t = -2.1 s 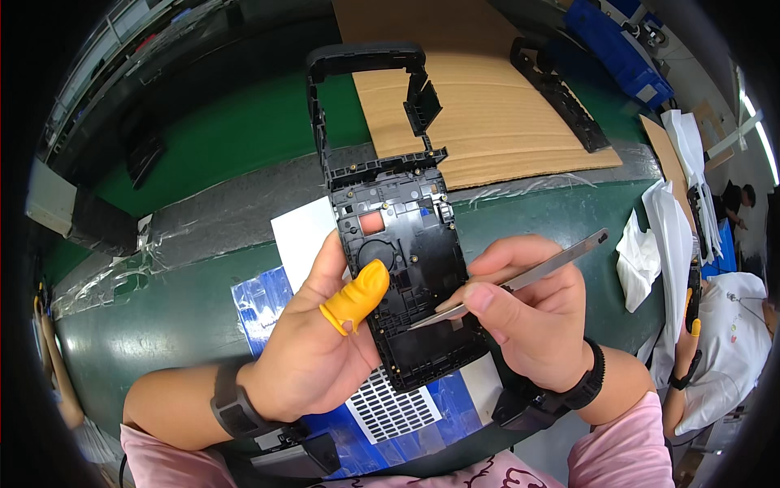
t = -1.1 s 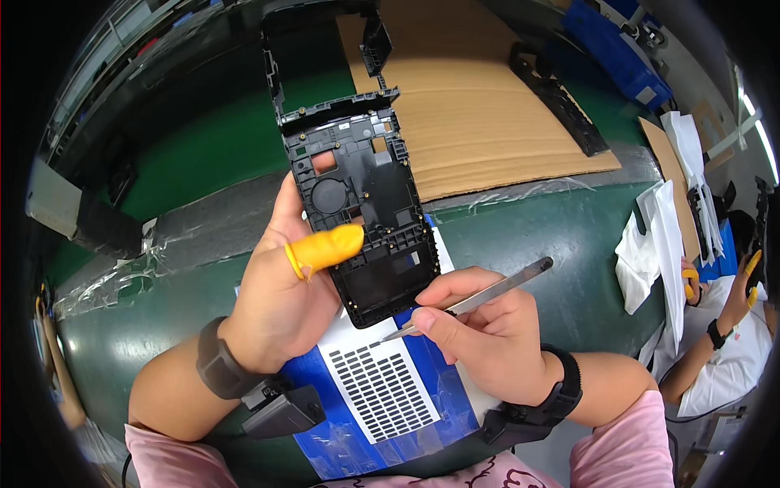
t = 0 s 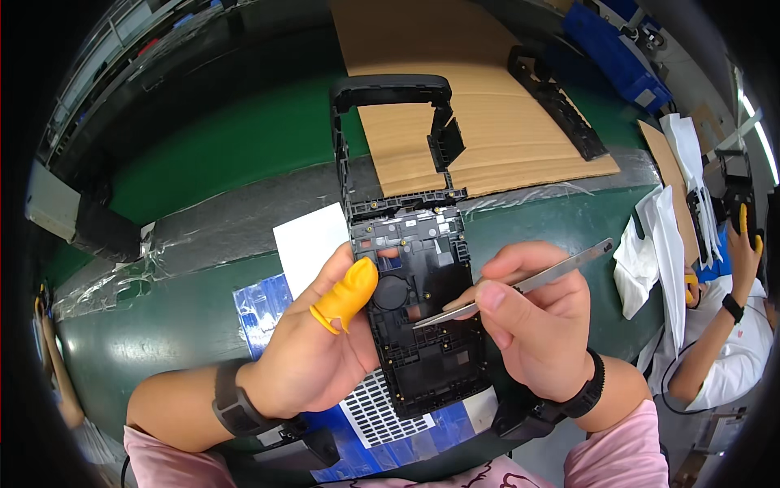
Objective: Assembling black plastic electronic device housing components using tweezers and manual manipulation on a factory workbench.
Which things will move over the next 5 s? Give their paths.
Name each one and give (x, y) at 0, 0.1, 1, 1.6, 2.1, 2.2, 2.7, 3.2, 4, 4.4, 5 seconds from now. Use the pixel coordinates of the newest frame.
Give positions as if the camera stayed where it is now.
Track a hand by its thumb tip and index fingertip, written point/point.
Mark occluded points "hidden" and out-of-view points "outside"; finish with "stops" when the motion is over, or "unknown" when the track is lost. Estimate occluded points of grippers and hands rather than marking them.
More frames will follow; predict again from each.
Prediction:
metal tweezers: (518, 287) (516, 287) (512, 290) (500, 311) (483, 310) (481, 312) (481, 318) (486, 314) (507, 289) stops
black plastic device housing: (412, 262) (408, 263) (415, 268) (204, 122) stops
black plastic device housing: hidden hidden (525, 109) (525, 109) (508, 106) (496, 93) (99, 434) (323, 208) (395, 246) (397, 247) (402, 246)
left hand: (362, 259)/(404, 241) (361, 262)/(404, 241) (382, 292)/(399, 241) (212, 87)/(210, 71) (465, 94)/(451, 110) (434, 67)/(432, 81) (309, 177)/(336, 137) (329, 203)/(348, 167) (376, 259)/(392, 214) (378, 261)/(392, 213) (400, 291)/(391, 214)
right hand: (489, 296)/(488, 265) (488, 294)/(489, 263) (477, 301)/(480, 273) (456, 330)/(453, 305) (439, 330)/(437, 310) (437, 335)/(435, 315) (436, 335)/(436, 312) (449, 331)/(447, 309) (481, 299)/(481, 269) (479, 300)/(481, 270) (475, 298)/(476, 273)

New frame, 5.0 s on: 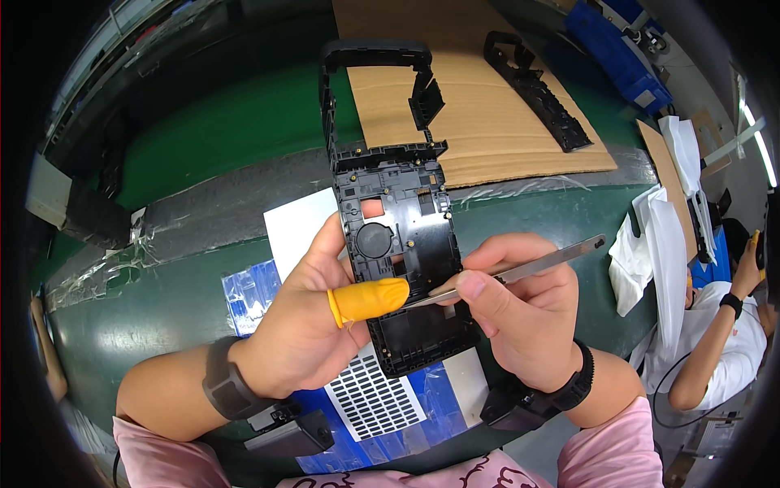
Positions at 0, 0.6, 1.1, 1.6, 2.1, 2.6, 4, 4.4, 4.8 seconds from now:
metal tweezers: (507, 276) (510, 277) (512, 283) (521, 325) (475, 318) (523, 305) (525, 280) (529, 316) (479, 294)
black plastic device housing: (397, 226) (398, 226) (401, 217) (381, 184) (350, 182) (364, 192) (400, 241) (263, 90) (263, 90)
left hand: (393, 277)/(386, 199) (396, 289)/(388, 202) (405, 307)/(388, 198) (400, 290)/(373, 164) (312, 189)/(345, 151) (318, 195)/(358, 167) (382, 289)/(375, 214) (240, 65)/(236, 45) (516, 93)/(505, 107)
right hand: (471, 287)/(472, 261) (484, 283)/(483, 257) (477, 296)/(481, 264) (473, 343)/(478, 308) (433, 330)/(431, 309) (482, 313)/(482, 284) (487, 295)/(490, 262) (472, 332)/(474, 307) (430, 315)/(431, 290)

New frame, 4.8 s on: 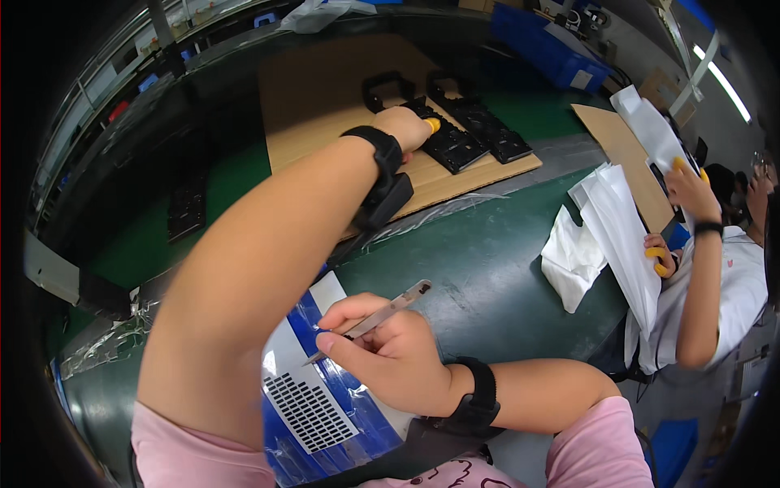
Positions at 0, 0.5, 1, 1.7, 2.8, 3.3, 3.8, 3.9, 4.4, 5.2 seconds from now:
metal tweezers: (368, 323) (365, 334) (356, 345) (374, 305) (377, 314) (357, 351) (375, 347) (385, 312) (383, 299) (381, 299)
black plastic device housing: (439, 134) (290, 156) (272, 237) (306, 277) (287, 256) (266, 239) (283, 255) (299, 274) (311, 290) (316, 292)
left hand: (415, 129)/(409, 145) (259, 141)/(278, 133) (260, 252)/(269, 222) (284, 290)/(298, 262) (298, 320)/(273, 240) (270, 273)/(260, 217) (257, 268)/(274, 224) (268, 284)/(286, 240) (273, 306)/(292, 256) (280, 310)/(298, 259)
right hand: (327, 344)/(326, 325) (328, 356)/(327, 340) (326, 362)/(323, 349) (351, 317)/(350, 292) (353, 330)/(350, 311) (331, 366)/(327, 350) (352, 353)/(349, 328) (367, 323)/(368, 291) (363, 309)/(363, 276) (360, 308)/(361, 275)

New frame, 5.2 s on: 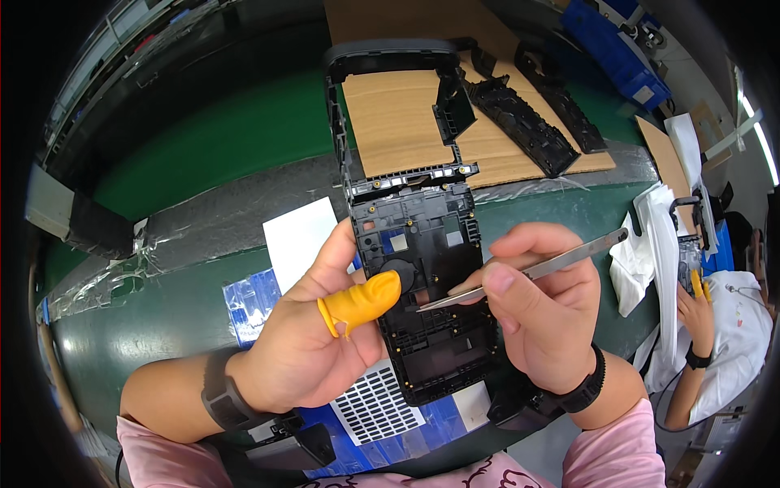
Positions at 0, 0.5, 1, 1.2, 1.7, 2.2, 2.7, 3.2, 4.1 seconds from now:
metal tweezers: (524, 274) (524, 277) (526, 278) (521, 285) (498, 299) (466, 289) (441, 296) (461, 302) (449, 325)
black plastic device housing: (420, 253) (419, 256) (414, 255) (410, 254) (260, 140) (278, 102) (197, 112) stops
black plastic device housing: (517, 118) (517, 118) (517, 118) (517, 118) (517, 118) (517, 118) (503, 108) (325, 187) (341, 193)
left hand: (385, 273)/(397, 205) (387, 285)/(399, 205) (406, 309)/(395, 212) (403, 310)/(388, 207) (232, 109)/(231, 79) (246, 137)/(256, 132) (488, 98)/(481, 115) (263, 131)/(326, 140) (287, 186)/(319, 146)
right hand: (495, 282)/(499, 242) (493, 285)/(496, 246) (484, 291)/(487, 257) (480, 296)/(484, 261) (446, 326)/(445, 295) (426, 322)/(423, 300) (409, 324)/(407, 306) (417, 338)/(414, 325) (396, 347)/(394, 327)

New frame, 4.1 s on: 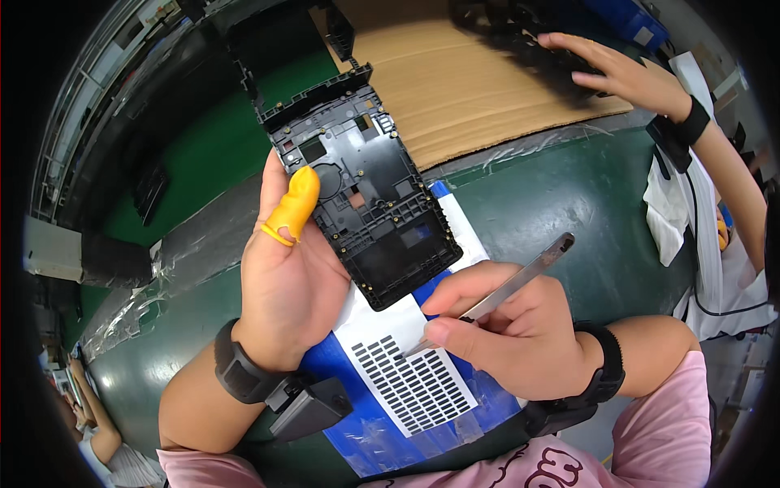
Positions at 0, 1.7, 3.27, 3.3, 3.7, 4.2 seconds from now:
metal tweezers: (494, 299) (573, 272) (582, 321) (584, 321) (571, 297) (573, 295)
black plastic device housing: (353, 171) (405, 214) (410, 219) (410, 220) (421, 225) hidden
left hand: (292, 174)/(320, 127) (352, 245)/(371, 176) (431, 281)/(385, 187) (431, 281)/(387, 187) (444, 304)/(396, 193) unknown
right hand: (438, 330)/(434, 309) (513, 299)/(517, 257) (538, 319)/(533, 297) (536, 325)/(527, 304) (516, 329)/(508, 287) (524, 329)/(515, 293)

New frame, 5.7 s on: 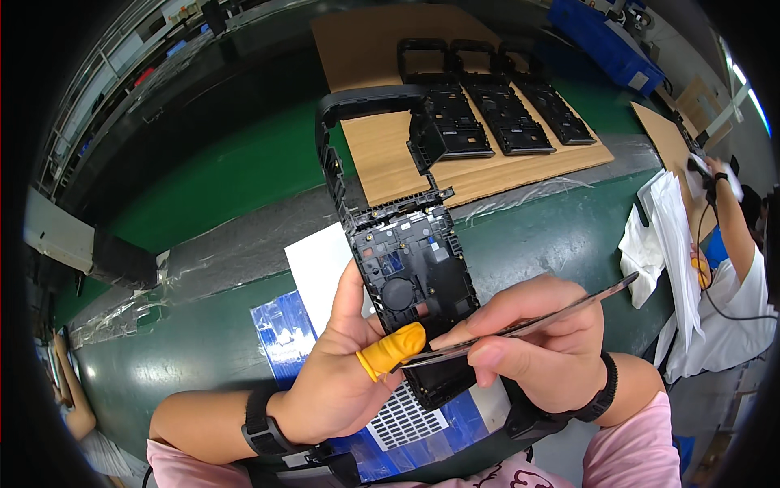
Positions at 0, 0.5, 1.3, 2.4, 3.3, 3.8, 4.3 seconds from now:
metal tweezers: (522, 329) (521, 330) (525, 296) (518, 294) (459, 333) (530, 302) (516, 287)
black plastic device housing: (411, 266) (413, 271) (406, 257) (398, 256) (328, 194) (369, 231) (412, 270)
left hand: (418, 338)/(383, 239) (424, 341)/(386, 242) (398, 318)/(379, 238) (387, 318)/(370, 238) (330, 232)/(316, 170) (343, 254)/(349, 204) (393, 312)/(393, 250)
right hand: (481, 353)/(470, 322) (477, 357)/(465, 331) (493, 313)/(490, 282) (482, 320)/(477, 283) (417, 352)/(413, 337) (496, 315)/(493, 281) (488, 301)/(482, 268)

